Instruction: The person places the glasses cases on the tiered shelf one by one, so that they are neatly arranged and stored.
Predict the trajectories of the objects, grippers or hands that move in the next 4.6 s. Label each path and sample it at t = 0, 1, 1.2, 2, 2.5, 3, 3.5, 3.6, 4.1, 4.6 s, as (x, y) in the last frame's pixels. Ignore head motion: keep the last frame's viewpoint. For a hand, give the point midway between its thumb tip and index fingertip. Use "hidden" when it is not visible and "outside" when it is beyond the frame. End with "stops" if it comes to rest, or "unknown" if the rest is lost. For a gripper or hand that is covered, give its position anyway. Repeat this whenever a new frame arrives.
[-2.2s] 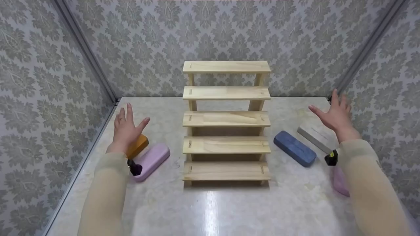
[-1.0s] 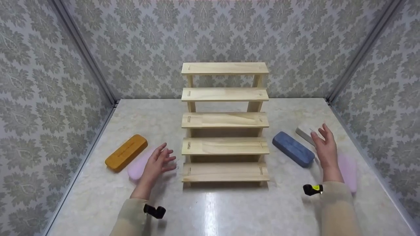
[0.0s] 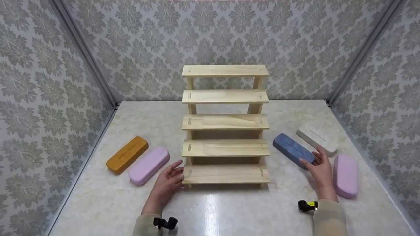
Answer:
blue glasses case: (293, 150) (294, 150) (295, 150) (299, 151) (304, 144) (307, 129) (306, 102) (304, 98) (285, 79) (262, 65)
right hand: (306, 151) (302, 156) (302, 156) (308, 155) (314, 147) (318, 132) (319, 108) (316, 103) (299, 82) (276, 66)

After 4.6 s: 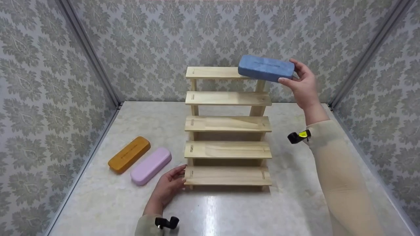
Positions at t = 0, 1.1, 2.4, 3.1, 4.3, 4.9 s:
blue glasses case: (266, 68) (234, 67) (230, 68) stops
right hand: (279, 69) (248, 63) (245, 65) (249, 64) (273, 82) (293, 108)

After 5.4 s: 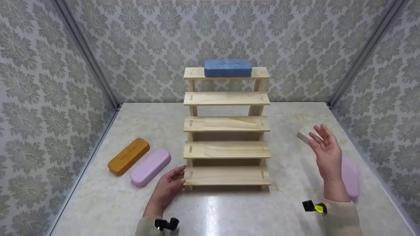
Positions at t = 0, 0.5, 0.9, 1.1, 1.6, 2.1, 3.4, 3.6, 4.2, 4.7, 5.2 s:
pink glasses case: (350, 178) (350, 178) (350, 178) (350, 178) (346, 176) (349, 176) (355, 171) (355, 166) (344, 148) (330, 135) (318, 121)
right hand: (311, 131) (328, 151) (344, 165) (348, 175) (343, 182) (347, 184) (355, 179) (355, 176) (348, 160) (338, 146) (327, 130)

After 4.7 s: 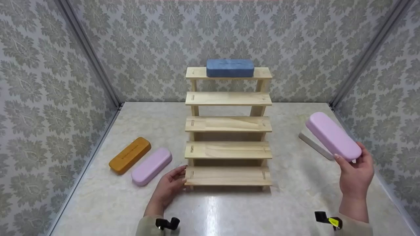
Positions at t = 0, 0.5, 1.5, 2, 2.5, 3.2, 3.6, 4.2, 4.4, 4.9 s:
pink glasses case: (333, 136) (321, 122) (275, 99) (251, 92) (236, 93) (230, 93) stops
right hand: (340, 147) (330, 131) (286, 101) (261, 92) (246, 90) (242, 90) (242, 91) (245, 91) (250, 91) (265, 94)

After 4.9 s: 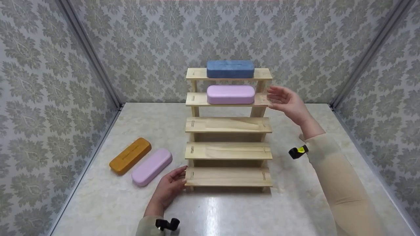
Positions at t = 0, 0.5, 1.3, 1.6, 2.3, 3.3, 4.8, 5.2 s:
right hand: (265, 95) (289, 103) (332, 127) (334, 134) (330, 149) (329, 145) (337, 129) (329, 127)

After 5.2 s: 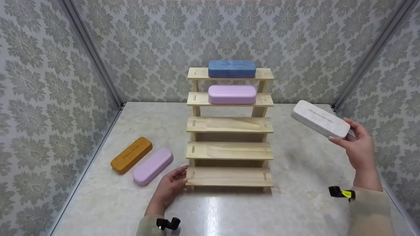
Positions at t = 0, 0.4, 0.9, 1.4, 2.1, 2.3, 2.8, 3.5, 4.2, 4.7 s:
white glasses case: (321, 120) (309, 119) (288, 117) (263, 117) (239, 118) (235, 119) stops
right hand: (330, 127) (320, 126) (300, 122) (275, 119) (250, 117) (246, 117) (245, 118) (245, 118) (250, 119) (264, 124)

